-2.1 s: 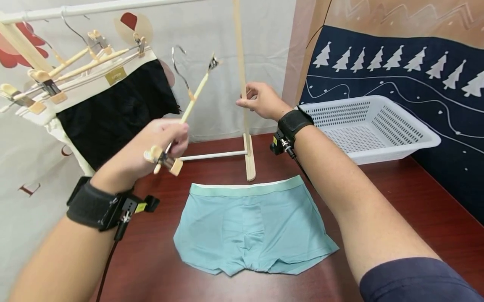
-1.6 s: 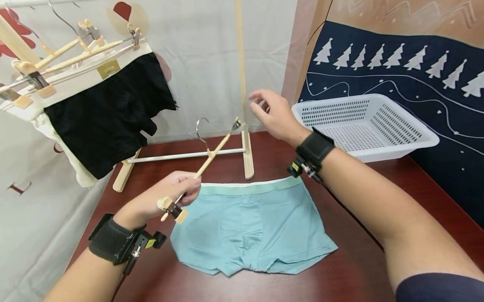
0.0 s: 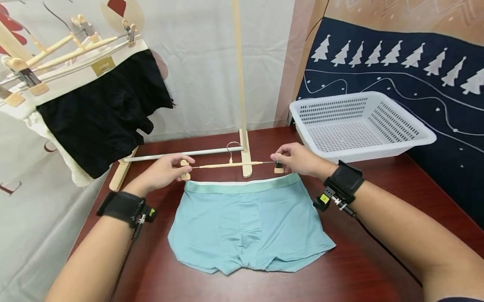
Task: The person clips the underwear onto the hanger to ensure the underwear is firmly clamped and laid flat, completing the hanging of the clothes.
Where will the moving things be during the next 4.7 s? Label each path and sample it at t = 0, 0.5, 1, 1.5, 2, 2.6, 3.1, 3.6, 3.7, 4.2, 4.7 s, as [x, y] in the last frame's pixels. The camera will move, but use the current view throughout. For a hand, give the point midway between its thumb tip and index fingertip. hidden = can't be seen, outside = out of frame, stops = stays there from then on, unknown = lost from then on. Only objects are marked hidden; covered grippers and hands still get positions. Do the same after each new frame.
wooden clip hanger: [231, 164] [240, 170] [239, 170] [240, 170] [241, 171] [242, 170] [241, 170] [241, 171] stops
left hand: [192, 166] [205, 172] [219, 167] [276, 184] [277, 186] [281, 192] [281, 187] [281, 185] [281, 184] [281, 180] [279, 179]
right hand: [275, 159] [279, 165] [278, 166] [281, 166] [283, 165] [283, 164] [283, 166] [282, 165] [283, 165] [283, 167] [280, 169]

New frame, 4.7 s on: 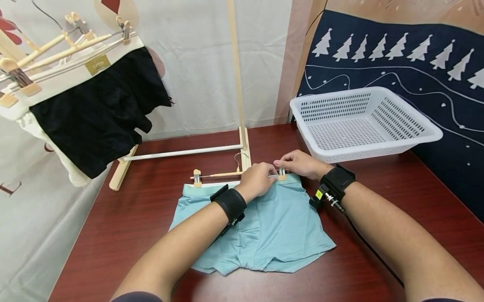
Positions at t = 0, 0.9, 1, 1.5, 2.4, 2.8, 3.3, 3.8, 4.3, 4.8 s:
light blue boxer briefs: [249, 226] [248, 227] [248, 227] [242, 229] [239, 229] [238, 229] [238, 229] [239, 229] [246, 227] [248, 228]
left hand: [279, 178] [211, 174] [200, 176] [187, 186] [186, 190] [185, 187] [185, 185] [187, 189] [189, 184] [214, 180]
right hand: [279, 167] [260, 161] [246, 163] [200, 172] [188, 171] [187, 170] [186, 176] [190, 178] [236, 87] [234, 82]

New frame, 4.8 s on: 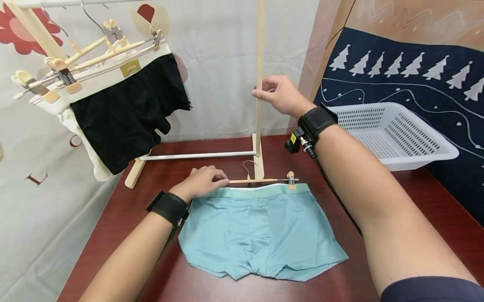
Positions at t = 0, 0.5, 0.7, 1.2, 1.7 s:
wooden clip hanger: [249, 180] [244, 180] [231, 172] [157, 104] hidden
light blue boxer briefs: [259, 232] [257, 231] [244, 225] [167, 152] hidden
left hand: [228, 183] [223, 184] [209, 176] [127, 113] unknown

